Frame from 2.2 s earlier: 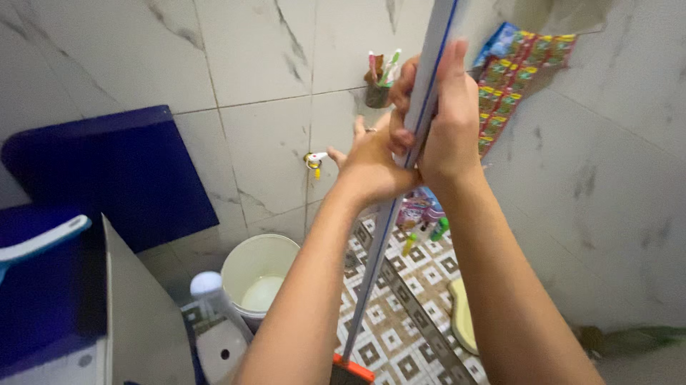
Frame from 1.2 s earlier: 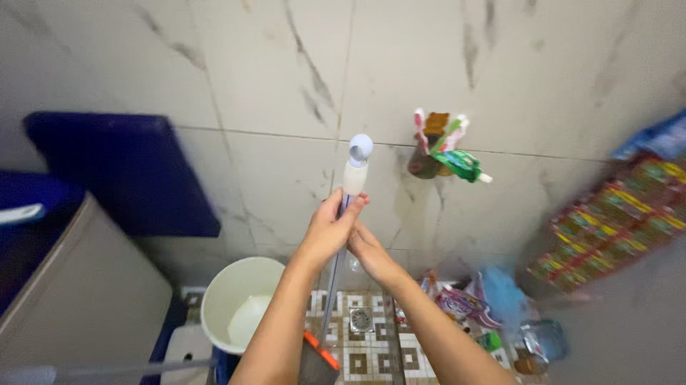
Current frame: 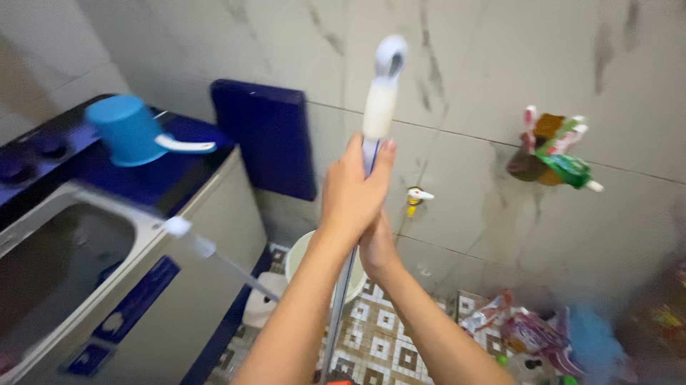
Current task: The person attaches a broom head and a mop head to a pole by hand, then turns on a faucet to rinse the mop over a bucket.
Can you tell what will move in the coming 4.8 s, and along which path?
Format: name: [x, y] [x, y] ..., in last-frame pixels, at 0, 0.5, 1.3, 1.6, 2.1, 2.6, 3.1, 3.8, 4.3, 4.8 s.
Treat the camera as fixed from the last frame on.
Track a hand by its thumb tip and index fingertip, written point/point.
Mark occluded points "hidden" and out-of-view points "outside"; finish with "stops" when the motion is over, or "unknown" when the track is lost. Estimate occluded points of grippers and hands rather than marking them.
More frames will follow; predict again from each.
mop with orange clamp and grey strands: [344, 280] [220, 303] [174, 313] [171, 292] [182, 278] [174, 276] [195, 287] stops
blue broom with black bristles: [241, 274] [241, 274] [241, 274] [241, 274] [241, 274] [241, 274] [241, 274] [264, 301] [268, 295] [261, 303]
left hand: [391, 143]/[373, 149] [148, 176]/[117, 181] [107, 243]/[82, 238] [120, 224]/[105, 217] [135, 206]/[125, 197] [125, 187]/[85, 173] [185, 211]/[192, 192] [278, 259]/[275, 234] [257, 252]/[251, 234] [237, 237]/[227, 221]
right hand: [371, 199]/[355, 187] [182, 237]/[165, 227] [115, 272]/[105, 245] [118, 248]/[120, 225] [129, 233]/[140, 213] [126, 198]/[141, 191] [188, 240]/[189, 189] [278, 263]/[268, 241] [255, 260]/[247, 243] [239, 250]/[217, 231]

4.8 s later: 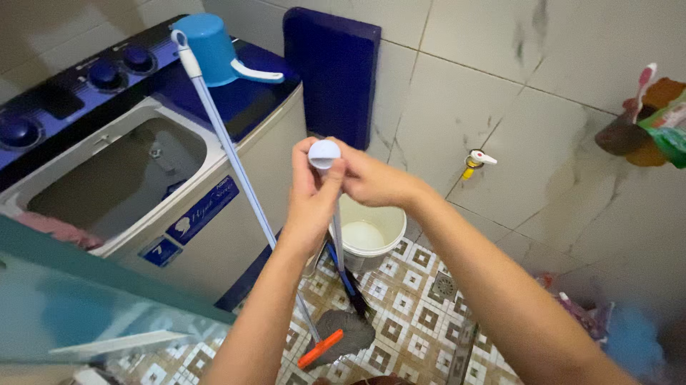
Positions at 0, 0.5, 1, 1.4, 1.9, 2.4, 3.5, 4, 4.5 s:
blue broom with black bristles: [338, 235] [408, 245] [461, 225] [457, 230] [438, 235] [436, 247] [441, 232] [440, 222] [432, 214]
white and yellow faucet handle: [481, 158] [481, 158] [481, 158] [480, 166] [469, 172] [474, 171] [498, 161] stops
left hand: [339, 160]/[327, 144] [472, 133]/[459, 97] [511, 171]/[500, 143] [513, 181]/[503, 185] [486, 198]/[479, 209] [479, 205]/[474, 213] [483, 184]/[474, 169] [486, 169]/[469, 148] [486, 156]/[468, 140]
right hand: [330, 177]/[313, 155] [448, 149]/[427, 133] [504, 175]/[487, 151] [477, 172]/[484, 168] [472, 178]/[477, 180] [472, 172]/[479, 181] [499, 140]/[480, 164] [501, 134]/[479, 157] [489, 160]/[465, 160]

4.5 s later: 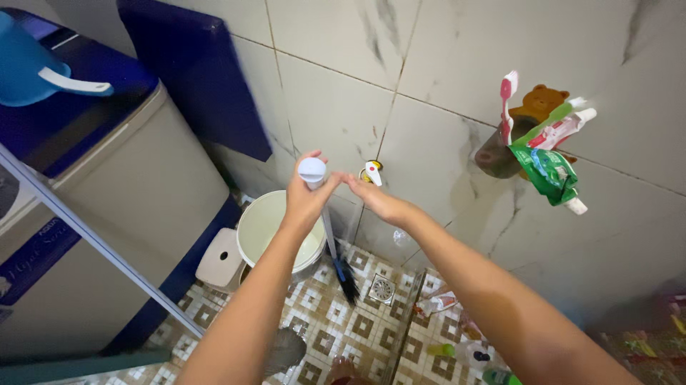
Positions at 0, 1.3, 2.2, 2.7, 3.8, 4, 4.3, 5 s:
blue broom with black bristles: [328, 230] [337, 254] [342, 261] [349, 266] [356, 257] [354, 257] [365, 248] [380, 241]
left hand: [339, 177]/[323, 156] [361, 194]/[359, 195] [371, 181]/[337, 181] [396, 161]/[366, 150] [378, 212]/[377, 195] [384, 214]/[388, 195] [395, 198]/[403, 182] [409, 170]/[404, 168]
right hand: [350, 179]/[336, 175] [348, 224]/[335, 189] [348, 209]/[339, 193] [364, 194]/[356, 171] [357, 223]/[356, 208] [362, 225]/[357, 210] [375, 208]/[375, 193] [377, 197]/[391, 182]

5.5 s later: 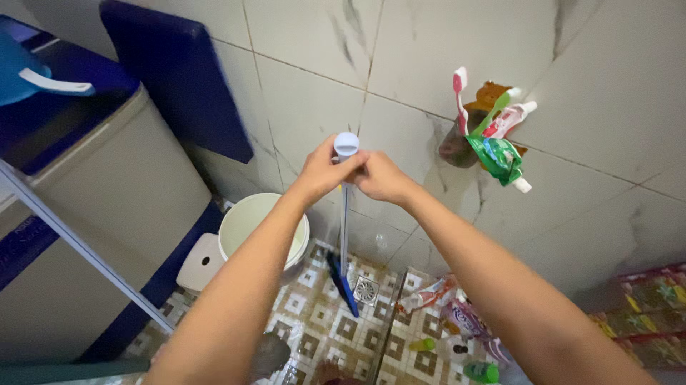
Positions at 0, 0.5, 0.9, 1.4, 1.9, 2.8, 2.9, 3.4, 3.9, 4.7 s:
blue broom with black bristles: [344, 219] [332, 218] [319, 238] [313, 251] [318, 241] [323, 236] [324, 236] [323, 240] [315, 237] [243, 226]
left hand: [364, 155]/[353, 147] [344, 141]/[337, 141] [329, 130]/[305, 118] [326, 171]/[301, 152] [341, 173]/[321, 156] [347, 171]/[323, 155] [346, 171]/[323, 155] [345, 174]/[323, 160] [334, 177]/[317, 164] [217, 226]/[226, 223]
right hand: [350, 176]/[345, 169] [333, 178]/[334, 160] [321, 172]/[317, 157] [319, 191]/[307, 186] [335, 191]/[319, 190] [346, 187]/[331, 185] [345, 188]/[330, 186] [342, 191]/[331, 189] [327, 193]/[318, 187] [226, 109]/[249, 108]

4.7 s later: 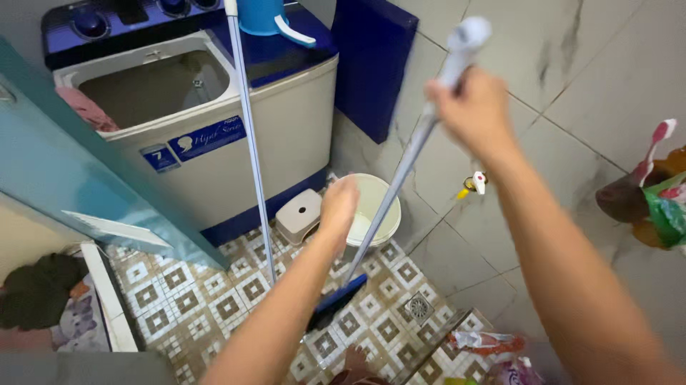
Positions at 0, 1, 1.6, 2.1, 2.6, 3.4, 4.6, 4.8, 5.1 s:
blue broom with black bristles: [393, 190] [450, 272] [361, 244] [347, 189] [337, 183] [194, 245] outside outside outside
left hand: [353, 185]/[357, 186] [383, 238]/[385, 241] [356, 236]/[361, 232] [334, 172]/[308, 153] [267, 70]/[234, 63] [69, 189]/[17, 204] outside outside outside
right hand: [432, 89]/[447, 95] [648, 223]/outside [291, 183]/[325, 154] [307, 104]/[312, 88] [309, 58]/[305, 51] [121, 157]/[104, 149] outside outside outside

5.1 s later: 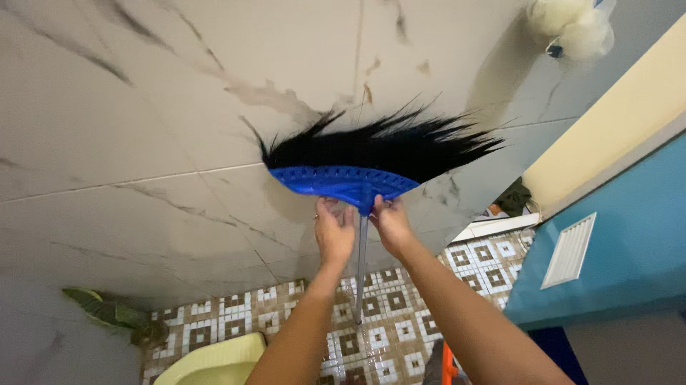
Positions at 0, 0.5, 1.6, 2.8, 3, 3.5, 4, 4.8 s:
mop with orange clamp and grey strands: [447, 364] [447, 364] outside outside hidden hidden outside hidden
blue broom with black bristles: [362, 248] [381, 244] hidden hidden hidden hidden hidden hidden
left hand: [351, 208]/[327, 196] [379, 231]/[332, 211] outside unknown
right hand: [378, 196]/[379, 191] [408, 195]/[425, 195] outside unknown

